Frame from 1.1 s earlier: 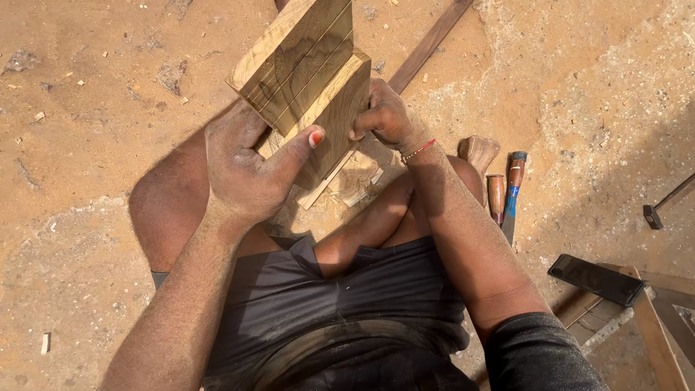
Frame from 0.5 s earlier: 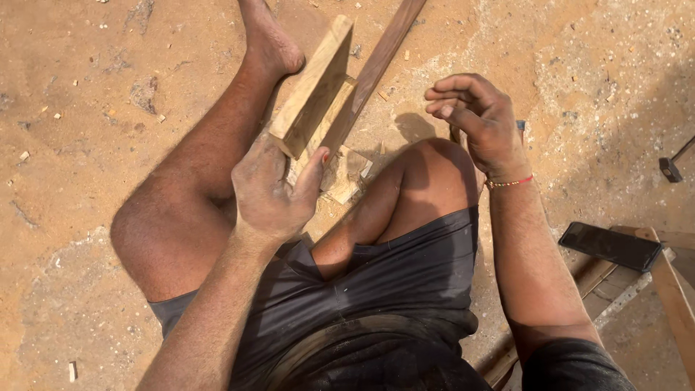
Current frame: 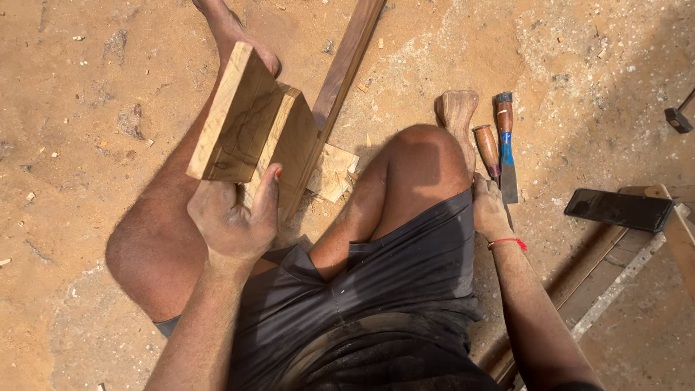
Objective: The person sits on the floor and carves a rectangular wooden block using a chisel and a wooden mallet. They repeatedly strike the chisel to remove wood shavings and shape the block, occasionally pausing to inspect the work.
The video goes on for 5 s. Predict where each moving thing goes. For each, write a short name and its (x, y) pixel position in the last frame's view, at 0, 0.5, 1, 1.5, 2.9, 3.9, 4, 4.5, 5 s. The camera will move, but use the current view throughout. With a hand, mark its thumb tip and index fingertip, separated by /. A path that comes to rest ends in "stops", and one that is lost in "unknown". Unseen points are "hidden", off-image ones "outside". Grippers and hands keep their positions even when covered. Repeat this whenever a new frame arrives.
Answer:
rectangular wooden block with tenons: (261, 133) (285, 95) (277, 100) (274, 111) (272, 111) (272, 133) (335, 152) (456, 199) (428, 170)
wooden club mallet: (462, 141) (486, 99) (296, 69) (305, 54) hidden (457, 127) (476, 157) (477, 137) (477, 137)
left hand: (276, 167)/(258, 161) (295, 142)/(271, 122) (289, 122)/(263, 92) (281, 122)/(265, 110) (289, 149)/(251, 127) (175, 133)/(183, 129) (230, 158)/(248, 149) (345, 187)/(361, 179) (320, 187)/(343, 193)
right hand: (461, 194)/(476, 172) (484, 153)/(516, 85) (417, 99)/outside (397, 77)/outside unknown

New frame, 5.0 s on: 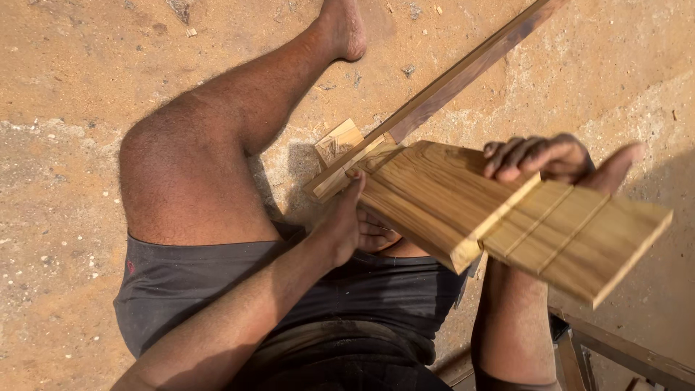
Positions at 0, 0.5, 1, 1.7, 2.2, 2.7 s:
rectangular wooden block with tenons: (478, 206) (425, 116) (360, 120) (295, 137) (283, 132) (281, 130)
long dark wooden rail: (445, 89) (445, 89) (445, 89) (410, 98) (409, 93) (407, 92)
left hand: (361, 177)/(369, 191) (428, 175)/(417, 103) (344, 192)/(314, 190) (331, 184)/(312, 173) (324, 181)/(307, 174) (321, 182)/(304, 179)
right hand: (634, 175)/(552, 171) (489, 71)/(434, 87) (434, 50)/(401, 82) (360, 149)/(362, 129) (360, 143)/(354, 121) (351, 154)/(348, 123)

